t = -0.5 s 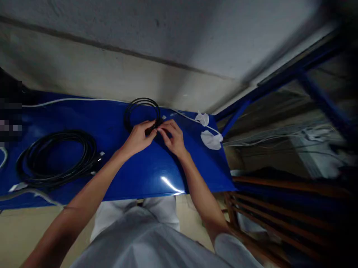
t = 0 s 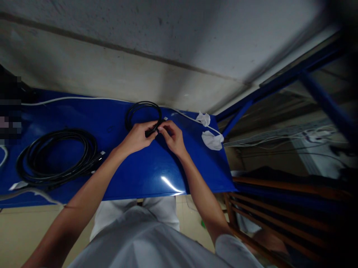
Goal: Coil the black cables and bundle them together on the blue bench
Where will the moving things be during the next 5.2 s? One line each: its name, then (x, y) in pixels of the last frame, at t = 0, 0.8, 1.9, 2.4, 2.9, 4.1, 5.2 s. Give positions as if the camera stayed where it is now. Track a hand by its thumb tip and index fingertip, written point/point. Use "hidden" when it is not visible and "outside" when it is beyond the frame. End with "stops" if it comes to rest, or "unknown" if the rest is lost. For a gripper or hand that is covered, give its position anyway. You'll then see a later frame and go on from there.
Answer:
left hand: (157, 134)/(163, 122) (161, 131)/(163, 122) (159, 124)/(160, 124) (157, 125)/(159, 123) (157, 127)/(160, 127) (160, 133)/(159, 131) (158, 137)/(160, 138)
right hand: (160, 128)/(159, 128) (160, 128)/(160, 127) (159, 128)/(160, 126) (159, 129)/(160, 127) (158, 129)/(167, 123) (160, 133)/(159, 134) (161, 133)/(160, 135)

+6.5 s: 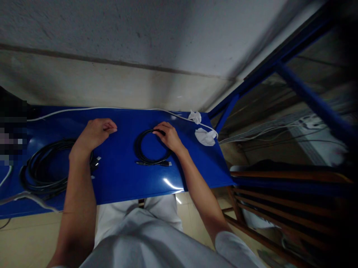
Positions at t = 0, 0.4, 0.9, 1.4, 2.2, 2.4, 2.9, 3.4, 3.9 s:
left hand: (116, 130)/(118, 128) (153, 124)/(153, 121) (152, 127)/(153, 125) (152, 128)/(153, 128) (155, 127)/(154, 127) (155, 126)/(154, 127) (154, 128)/(153, 126) (150, 128)/(154, 130) (151, 135)/(152, 129)

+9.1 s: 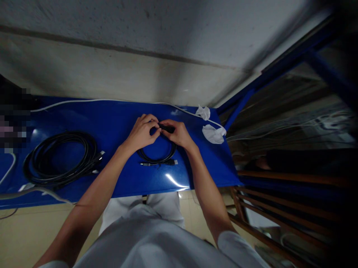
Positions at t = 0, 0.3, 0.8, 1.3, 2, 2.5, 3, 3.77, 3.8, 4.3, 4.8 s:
small coiled black cable: (157, 144) (156, 145) (156, 145) (157, 145) (156, 144) (154, 145) (154, 148) (60, 157) (60, 157) (101, 152) (157, 150)
bundle of coiled black cables: (60, 159) (60, 159) (60, 159) (60, 159) (60, 159) (60, 159) (60, 159) (60, 159) (59, 163) (101, 155) (157, 152)
left hand: (159, 129)/(158, 130) (159, 130)/(158, 130) (158, 130)/(158, 131) (157, 130)/(159, 130) (160, 127)/(160, 128) (158, 127)/(163, 123) (159, 130)/(162, 129) (66, 130)/(68, 130) (64, 131)/(65, 131) unknown
right hand: (162, 130)/(158, 124) (163, 131)/(157, 126) (162, 130)/(158, 126) (162, 131)/(159, 126) (160, 129)/(160, 123) (162, 131)/(158, 120) (161, 169)/(156, 165) (58, 179)/(59, 178) (56, 180)/(57, 177) (102, 178)/(103, 172) (159, 176)/(154, 169)

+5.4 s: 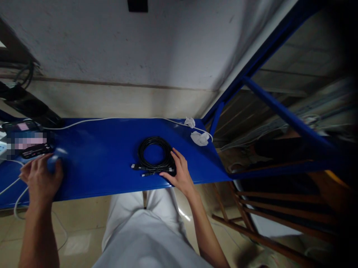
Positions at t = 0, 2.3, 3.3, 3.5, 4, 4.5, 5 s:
left hand: (62, 161)/(54, 153) (57, 155)/(48, 150) stops

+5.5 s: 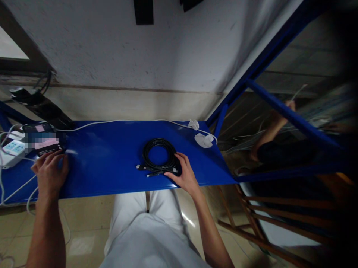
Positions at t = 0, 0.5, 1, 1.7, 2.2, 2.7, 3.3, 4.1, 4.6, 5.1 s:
small coiled black cable: (159, 154) (159, 154) (159, 154) (163, 151) (174, 147) (175, 146) (176, 147) (138, 146) (135, 161) (143, 159)
bundle of coiled black cables: (159, 157) (159, 157) (159, 157) (163, 153) (174, 149) stops
left hand: (68, 157)/(67, 156) (68, 158)/(68, 157) (69, 158)/(68, 156) (69, 158)/(68, 156) (69, 158)/(67, 155) (69, 159)/(68, 156) (69, 159)/(67, 156) (74, 159)/(73, 155) (80, 156)/(78, 151) (97, 157)/(96, 151)
right hand: (165, 173)/(174, 153) (166, 173)/(174, 154) (166, 173)/(174, 153) (162, 170)/(161, 160) (172, 165)/(173, 153) (173, 166)/(181, 149) (177, 161)/(174, 156) (146, 164)/(141, 159) (140, 178)/(139, 175) (152, 175)/(149, 170)

